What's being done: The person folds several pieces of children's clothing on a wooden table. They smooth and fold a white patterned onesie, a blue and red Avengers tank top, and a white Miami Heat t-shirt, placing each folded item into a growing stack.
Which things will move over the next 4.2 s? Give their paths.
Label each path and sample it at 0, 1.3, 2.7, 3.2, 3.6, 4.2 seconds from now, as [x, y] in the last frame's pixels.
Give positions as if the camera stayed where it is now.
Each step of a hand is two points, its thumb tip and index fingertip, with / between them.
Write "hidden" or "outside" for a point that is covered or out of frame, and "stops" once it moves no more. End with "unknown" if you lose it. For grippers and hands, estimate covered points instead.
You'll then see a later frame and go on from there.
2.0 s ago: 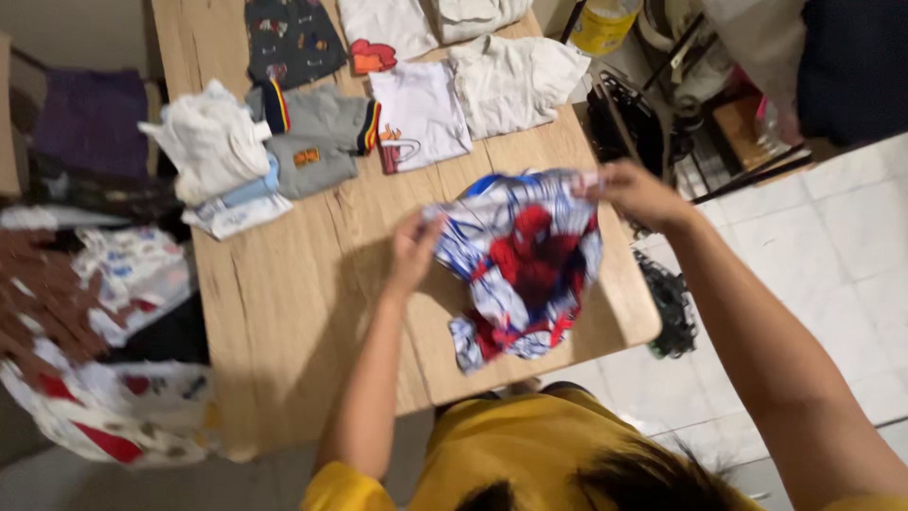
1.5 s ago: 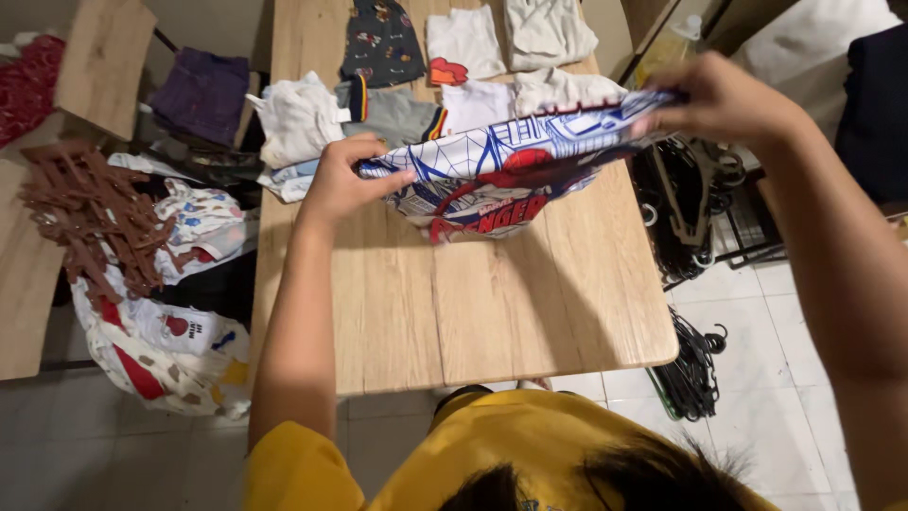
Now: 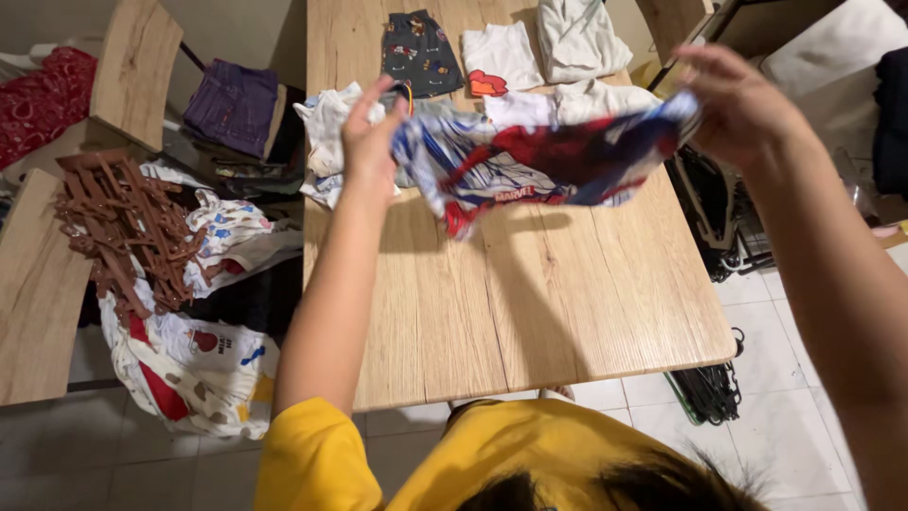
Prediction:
blue and red Spider-Man Avengers tank top: [536, 163] [551, 135] [551, 243] [566, 230] [563, 225] [565, 216]
left hand: [402, 97]/[385, 70] [412, 107]/[411, 88] [558, 202]/[555, 193] [551, 194]/[549, 184] [554, 169]/[567, 157] [502, 210]/[492, 189]
right hand: [681, 71]/[675, 52] [718, 74]/[722, 62] [567, 188]/[572, 184] [564, 196]/[565, 176] [564, 179]/[572, 153] [628, 159]/[623, 134]

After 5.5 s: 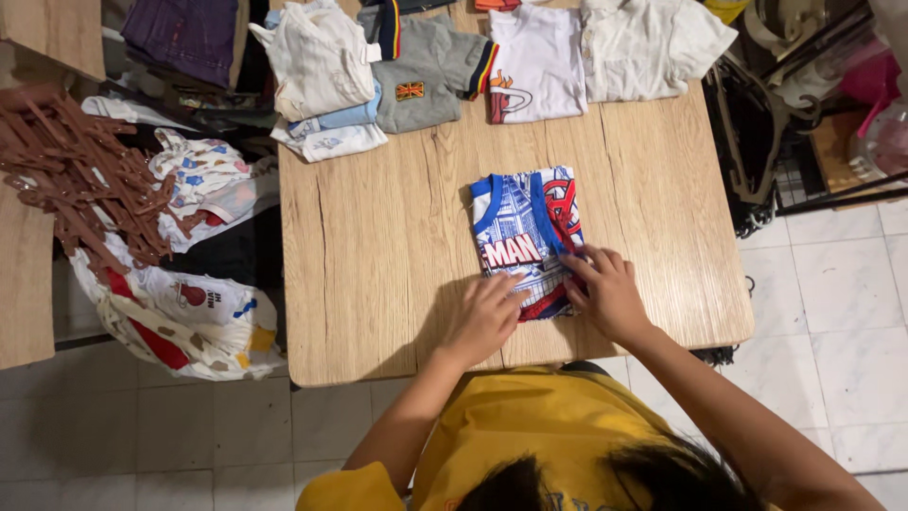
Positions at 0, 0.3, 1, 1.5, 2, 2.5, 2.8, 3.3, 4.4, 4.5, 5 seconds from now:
left hand: [521, 311]/[530, 292] [520, 328]/[533, 301] [584, 275]/[585, 253] [588, 265]/[591, 235] [530, 320]/[531, 310] [521, 328]/[530, 316] [496, 286]/[495, 271] [511, 277]/[498, 277] [513, 295]/[504, 274] [512, 297]/[500, 273] [528, 258]/[515, 250]
right hand: [568, 287]/[565, 259] [591, 277]/[602, 250] [589, 284]/[602, 277] [585, 293]/[601, 284] [595, 296]/[598, 286] [569, 287]/[569, 249] [561, 284]/[580, 237] [565, 269]/[584, 261] [581, 292]/[589, 277] [581, 292]/[589, 276] [564, 261]/[569, 241]

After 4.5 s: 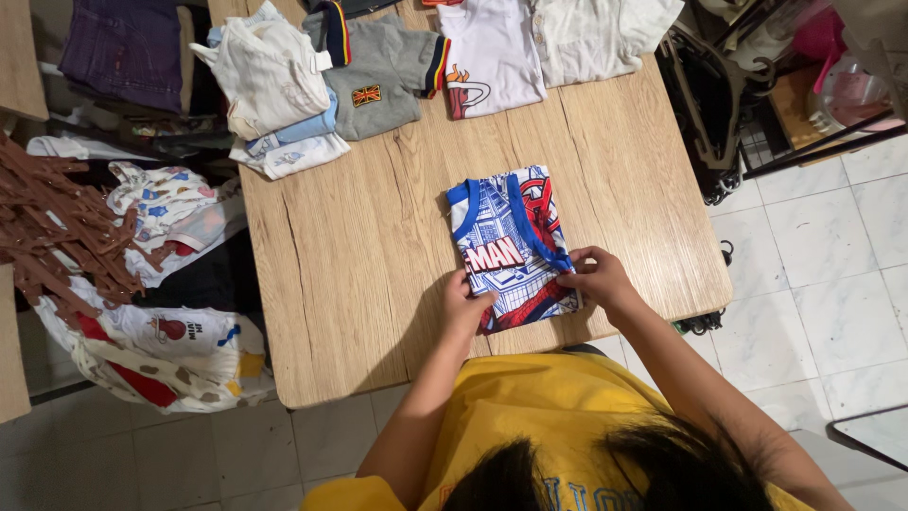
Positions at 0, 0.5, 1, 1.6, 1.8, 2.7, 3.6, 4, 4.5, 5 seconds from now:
blue and red Spider-Man Avengers tank top: [514, 248] [509, 236] [502, 236] [501, 232] [501, 232] [507, 252] [501, 224] [499, 238] stops
left hand: [495, 293]/[480, 271] [504, 254]/[491, 247] [523, 259]/[518, 245] [550, 280]/[521, 227] [541, 279]/[524, 228] [427, 323]/[431, 305] [423, 293]/[422, 284] [430, 331]/[423, 320] [431, 315]/[418, 318] [429, 316]/[411, 307]
right hand: [562, 281]/[568, 263] [539, 253]/[543, 233] [523, 275]/[521, 247] [524, 299]/[523, 239] [530, 298]/[528, 238] [611, 283]/[612, 270] [608, 248]/[604, 242] [617, 286]/[610, 271] [610, 264]/[622, 257] [608, 269]/[621, 260]

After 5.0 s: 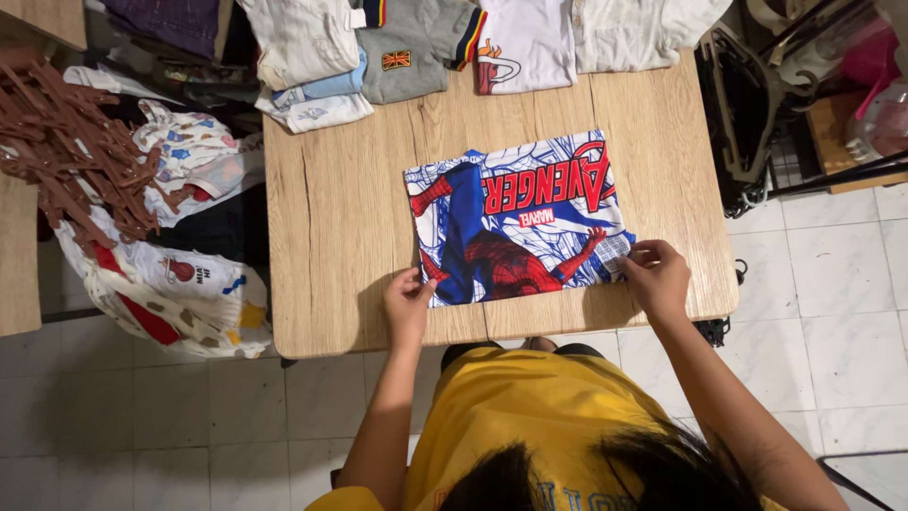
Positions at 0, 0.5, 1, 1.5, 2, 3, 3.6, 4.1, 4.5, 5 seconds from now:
blue and red Spider-Man Avengers tank top: [515, 220] [511, 217] [513, 218] [517, 226] [518, 241] [521, 239] [520, 241] [523, 240] [525, 237] [526, 229]
left hand: [435, 283]/[418, 272] [431, 285]/[415, 273] [434, 274]/[421, 271] [423, 298]/[425, 295] [430, 325]/[425, 327] [432, 304]/[412, 280] [431, 329]/[435, 315] [436, 308]/[429, 291] [436, 229]/[429, 239] [422, 193]/[422, 191]
right hand: [621, 259]/[635, 252] [615, 250]/[628, 249] [614, 252]/[625, 249] [646, 260]/[639, 262] [628, 289]/[630, 300] [622, 281]/[631, 269] [628, 314]/[620, 296] [631, 295]/[628, 281] [610, 207]/[625, 210] [622, 173]/[627, 171]

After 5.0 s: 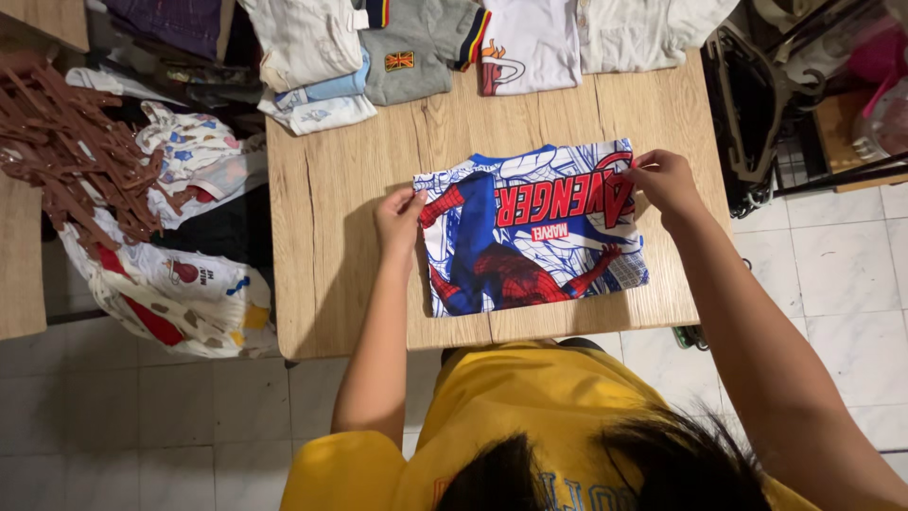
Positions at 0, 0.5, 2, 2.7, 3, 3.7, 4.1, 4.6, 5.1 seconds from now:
blue and red Spider-Man Avengers tank top: [529, 230] [531, 229] [529, 214] [528, 215] [525, 219] [520, 210] [527, 203] [556, 195] [570, 200]
left hand: [424, 194]/[424, 192] [424, 187]/[411, 175] [431, 253]/[427, 258] [434, 247]/[421, 250] [416, 260]/[405, 262] [392, 262]/[391, 264] [467, 283]/[437, 240] [544, 242]/[564, 201] [539, 246]/[543, 209]
right hand: [626, 173]/[632, 170] [631, 171]/[642, 165] [644, 226]/[646, 225] [633, 227]/[650, 218] [538, 278]/[527, 263] [427, 284]/[430, 270] [467, 232]/[471, 202] [601, 240]/[610, 215] [602, 242]/[617, 221]

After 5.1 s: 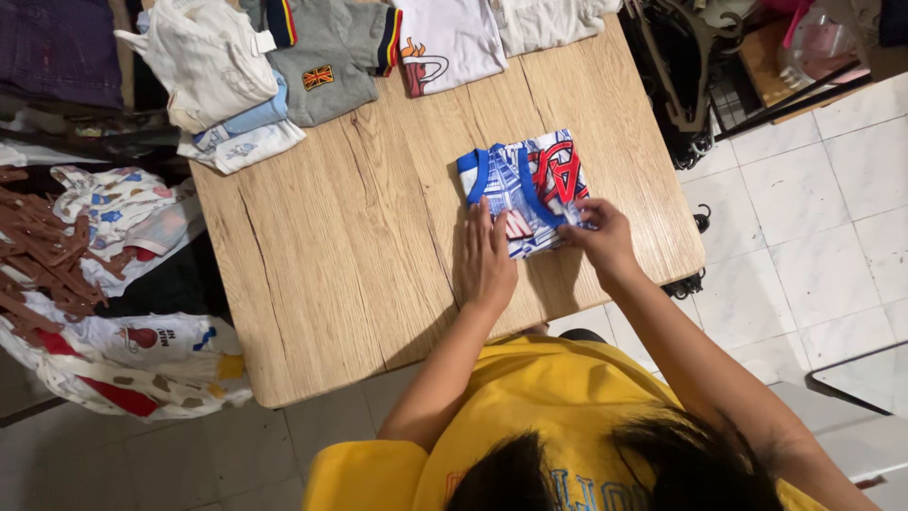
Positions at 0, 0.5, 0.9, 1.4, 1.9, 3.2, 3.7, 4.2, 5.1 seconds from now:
blue and red Spider-Man Avengers tank top: [525, 194] [541, 196] [546, 194] [547, 193] [539, 186] [557, 222] [568, 207] [583, 151] [593, 145]
left hand: [505, 246]/[500, 209] [513, 246]/[525, 219] [529, 253]/[539, 233] [531, 261]/[539, 249] [543, 234]/[525, 178] [515, 242]/[505, 233] [535, 233]/[524, 220] [555, 186]/[530, 155] [587, 205]/[585, 181]
right hand: [564, 229]/[574, 206] [591, 229]/[609, 210] [604, 221]/[629, 208] [597, 226]/[628, 212] [557, 241]/[562, 200] [584, 244]/[590, 234] [614, 236]/[623, 221] [630, 181]/[639, 149] [638, 145]/[667, 123]

